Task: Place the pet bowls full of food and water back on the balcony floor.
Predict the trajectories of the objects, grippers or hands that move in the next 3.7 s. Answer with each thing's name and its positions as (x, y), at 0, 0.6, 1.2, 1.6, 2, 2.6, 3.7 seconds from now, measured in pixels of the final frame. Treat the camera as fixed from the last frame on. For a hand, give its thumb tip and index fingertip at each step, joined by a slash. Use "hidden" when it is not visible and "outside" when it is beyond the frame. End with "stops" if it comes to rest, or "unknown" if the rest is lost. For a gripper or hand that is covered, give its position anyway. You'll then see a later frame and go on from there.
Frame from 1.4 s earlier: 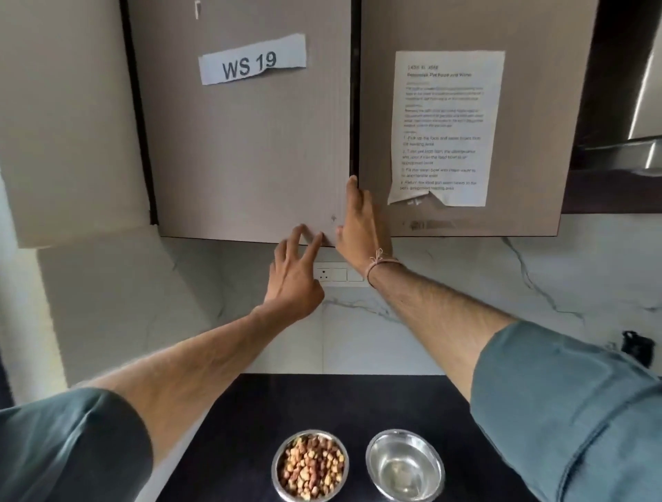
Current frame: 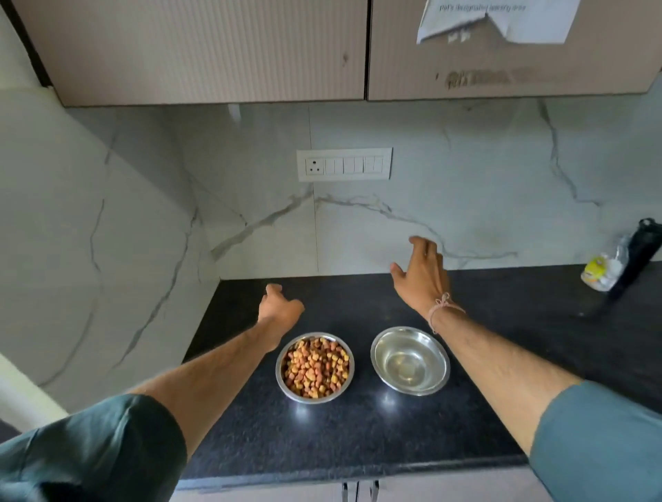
steel bowl of pet kibble: (316, 367) (316, 367) (309, 378) (273, 409) outside outside hidden
steel bowl of water: (410, 360) (410, 360) (406, 358) (363, 367) (275, 405) outside outside
left hand: (298, 306)/(278, 286) (290, 381)/(288, 385) (280, 404)/(279, 399) (245, 444)/(246, 438) outside outside unknown
right hand: (393, 266)/(412, 243) (425, 371)/(443, 378) (424, 382)/(424, 381) (392, 382)/(387, 374) (312, 409)/(305, 404) outside outside

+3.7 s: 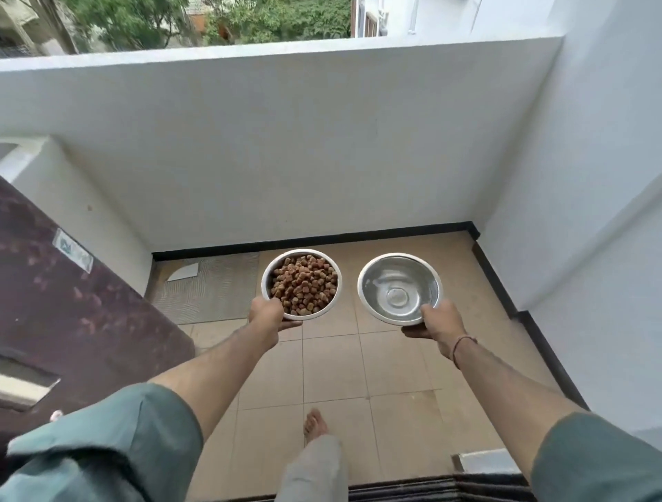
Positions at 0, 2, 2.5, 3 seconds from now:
steel bowl of pet kibble: (302, 284) (328, 293) (329, 293) (327, 301)
steel bowl of water: (399, 289) (368, 284) (366, 289) (367, 293)
left hand: (273, 311)/(277, 302) (319, 299)/(318, 297) (319, 296)/(318, 295) (318, 306)/(316, 306)
right hand: (425, 316)/(417, 303) (378, 295)/(379, 289) (376, 301)/(377, 294) (375, 304)/(377, 301)

